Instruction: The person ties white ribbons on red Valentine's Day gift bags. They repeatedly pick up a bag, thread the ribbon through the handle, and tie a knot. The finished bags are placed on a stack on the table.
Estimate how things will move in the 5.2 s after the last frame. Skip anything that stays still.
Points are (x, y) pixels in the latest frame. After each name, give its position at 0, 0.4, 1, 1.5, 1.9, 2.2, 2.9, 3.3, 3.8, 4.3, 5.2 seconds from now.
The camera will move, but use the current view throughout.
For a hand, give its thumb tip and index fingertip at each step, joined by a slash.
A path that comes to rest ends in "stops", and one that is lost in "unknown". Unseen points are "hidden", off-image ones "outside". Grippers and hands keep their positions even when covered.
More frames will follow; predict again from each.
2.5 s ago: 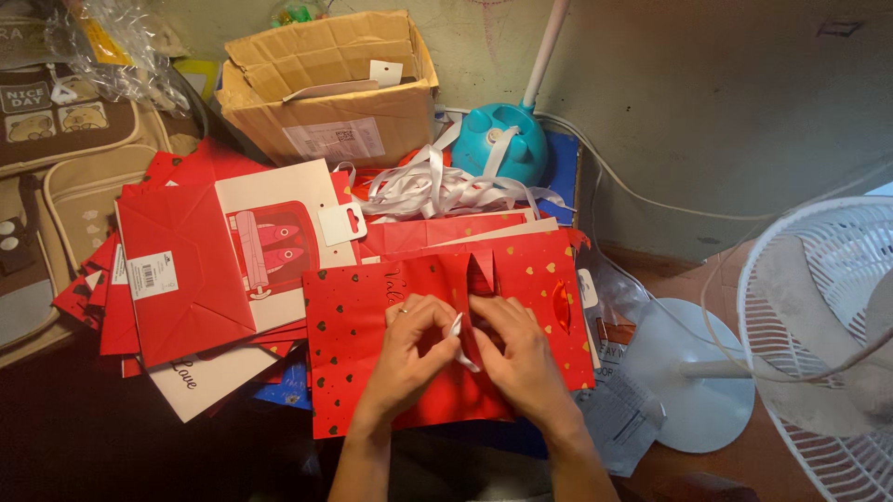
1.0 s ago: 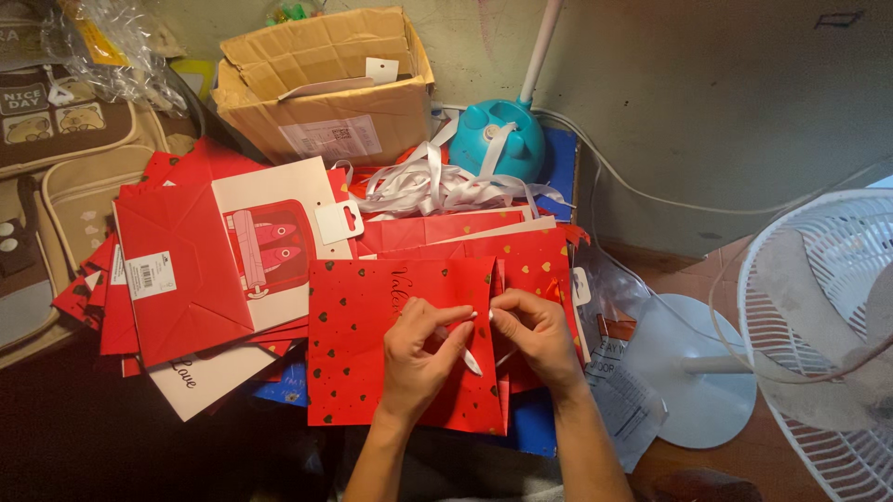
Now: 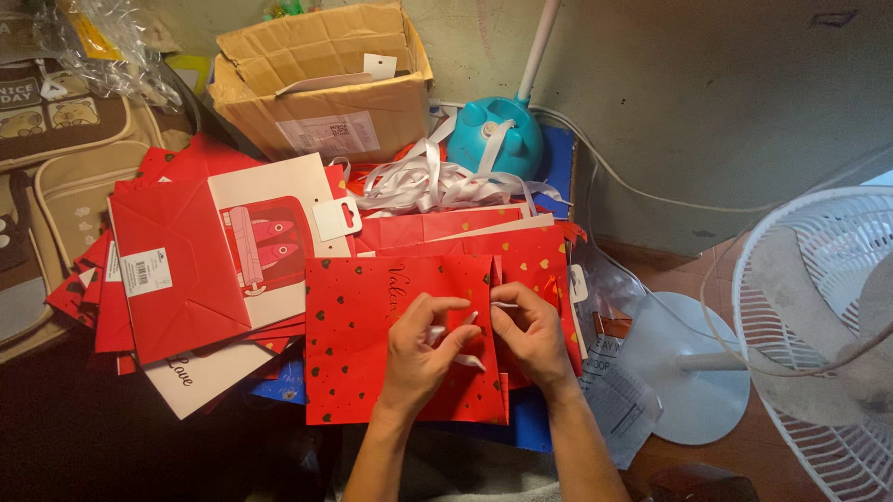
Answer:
red Valentine's gift bag with hearts: (405, 339) (403, 338) (404, 336) (403, 339) (405, 336) (399, 324) (392, 292) stops
white ribbon handle: (449, 342) (465, 350) (465, 349) (465, 348) (406, 316) (399, 259) (399, 241) (399, 242) (398, 243) (389, 273) (478, 322)
left hand: (475, 327)/(465, 305) (468, 311)/(467, 297) (470, 313)/(467, 295) (464, 310)/(459, 307) (410, 311)/(392, 290) (514, 377)/(481, 320) (473, 313)/(453, 283) (458, 311)/(447, 302) (459, 314)/(452, 312) stops
right hand: (490, 312)/(485, 306) (488, 309)/(486, 301) (484, 307)/(481, 305) (480, 310)/(479, 306) (490, 301)/(482, 294) (496, 296)/(487, 280) (493, 313)/(485, 287) (468, 333)/(471, 316) (469, 334)/(475, 324) (476, 331)/(484, 314) (490, 324)/(498, 307)

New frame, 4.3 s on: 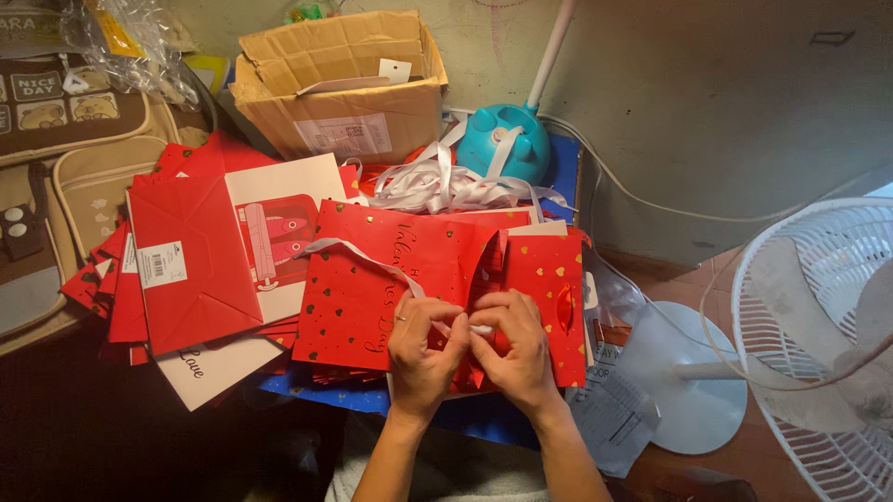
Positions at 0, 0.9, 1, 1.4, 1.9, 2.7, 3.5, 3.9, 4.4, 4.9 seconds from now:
white ribbon handle: (395, 273) (482, 324) (495, 318) (509, 319) (524, 322) (525, 319) (529, 324) stops
left hand: (463, 317)/(456, 315) (469, 320)/(462, 316) (469, 320)/(461, 315) (469, 319)/(462, 316) (469, 319)/(462, 317) (471, 321)/(464, 318) (476, 321)/(467, 318) (472, 325)/(463, 328) (472, 334)/(468, 324) (472, 336)/(466, 327)

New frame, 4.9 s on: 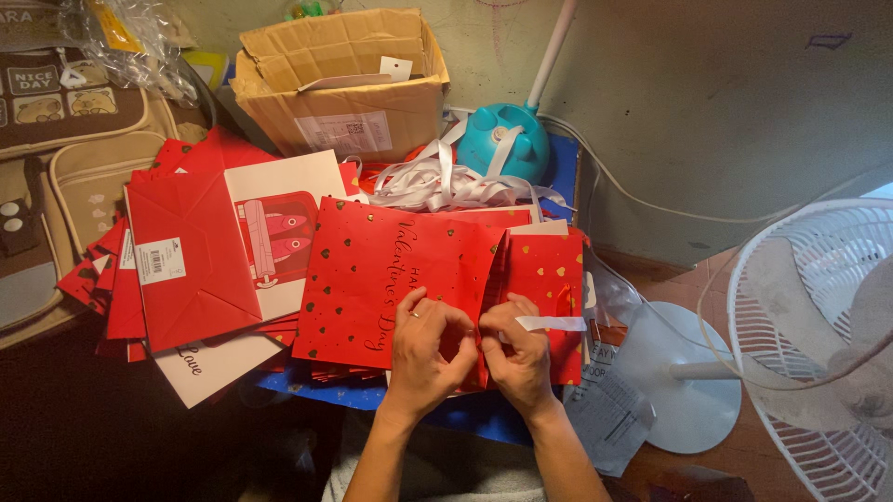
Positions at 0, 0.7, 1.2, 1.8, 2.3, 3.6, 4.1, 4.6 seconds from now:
red Valentine's gift bag with hearts: (399, 291) (397, 291) (395, 292) (395, 292) (398, 292) (400, 300) (427, 276) (414, 284)
white ribbon handle: (533, 323) (534, 324) (531, 324) (531, 322) (559, 223) (509, 213) stops
white ribbon handle: hidden hidden hidden hidden hidden hidden (510, 290) (485, 274)
left hand: (470, 335)/(465, 326) (470, 324)/(464, 319) (478, 327)/(462, 311) (469, 329)/(455, 307) (476, 329)/(464, 311) (476, 393)/(475, 389) (469, 340)/(464, 331) (490, 276)/(476, 282)
right hand: (485, 330)/(482, 325) (487, 331)/(479, 325) (495, 336)/(478, 324) (494, 325)/(478, 311) (509, 222)/(499, 202) (494, 288)/(474, 269) (512, 311)/(528, 262) (502, 298)/(501, 263)

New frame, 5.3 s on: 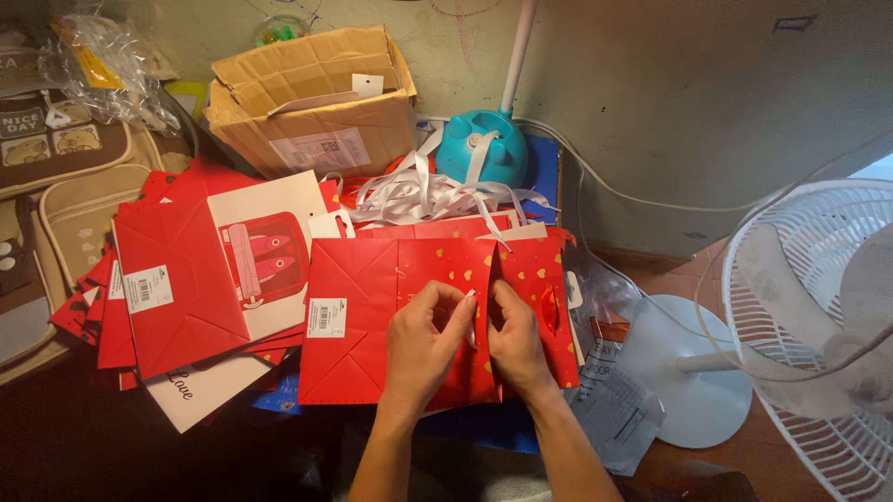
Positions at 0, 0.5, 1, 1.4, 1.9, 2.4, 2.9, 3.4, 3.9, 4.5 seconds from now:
white ribbon handle: (472, 321) (457, 344) (477, 328) (458, 336) (455, 335) (439, 342) (464, 333) (449, 335) stops
left hand: (471, 302)/(462, 308) (454, 326)/(452, 335) (443, 330)/(443, 335) (455, 320)/(453, 315) (459, 312)/(457, 309) (431, 342)/(429, 340) (473, 344)/(455, 327) (456, 317)/(458, 316) (470, 312)/(462, 309) (480, 313)/(469, 300)
right hand: (475, 309)/(471, 305) (493, 325)/(483, 309) (551, 329)/(506, 323) (488, 322)/(484, 293) (484, 316)/(471, 309) (488, 312)/(481, 311) (489, 313)/(477, 310) (488, 316)/(479, 316) stops

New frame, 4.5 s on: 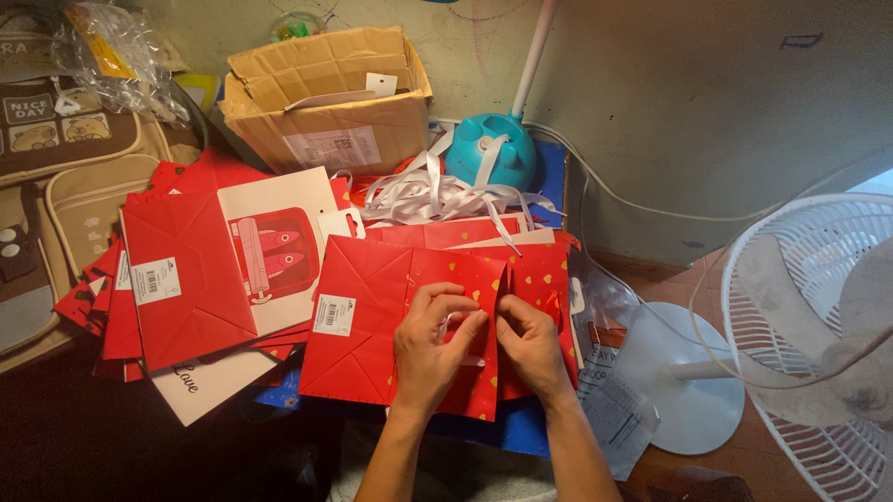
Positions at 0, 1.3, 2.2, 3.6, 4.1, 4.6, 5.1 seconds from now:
white ribbon handle: (452, 333) (450, 329) (452, 328) (459, 330) (451, 327) (459, 330) (429, 328)
left hand: (483, 315)/(472, 302) (470, 306)/(457, 304) (474, 306)/(466, 297) (480, 309)/(475, 297) (470, 304)/(464, 298) (480, 310)/(476, 295) (429, 294)/(430, 286)
right hand: (491, 317)/(484, 318) (495, 307)/(490, 307) (490, 308)/(486, 305) (493, 307)/(492, 300) (490, 306)/(489, 301) (495, 308)/(496, 300) (501, 303)/(497, 294)

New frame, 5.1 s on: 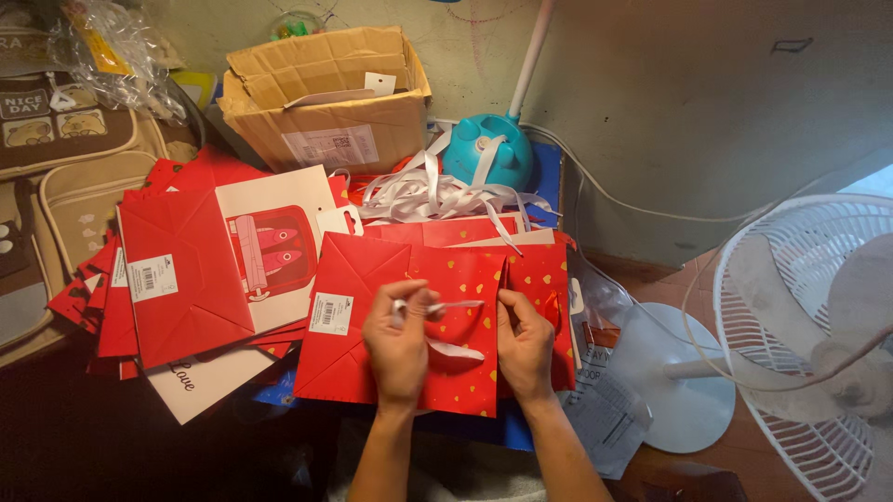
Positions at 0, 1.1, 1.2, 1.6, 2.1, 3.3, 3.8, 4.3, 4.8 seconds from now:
red Valentine's gift bag with hearts: (400, 323) (403, 328) (402, 326) (390, 316) (383, 303) stops
white ribbon handle: (426, 328) (372, 327) (374, 339) (359, 329) (352, 322) (365, 326) (384, 324) (462, 342) (481, 334)
left hand: (425, 293)/(426, 285) (438, 333)/(433, 290) (502, 358)/(486, 322) (492, 349)/(467, 325) (446, 304)/(440, 298) (444, 311)/(439, 303) stops
right hand: (497, 303)/(493, 294) (497, 306)/(489, 293) (500, 306)/(492, 292) (496, 304)/(485, 285) (466, 343)/(464, 321) (464, 355)/(465, 333) (471, 343)/(477, 323) (501, 325)/(507, 313) (486, 332)/(492, 322)

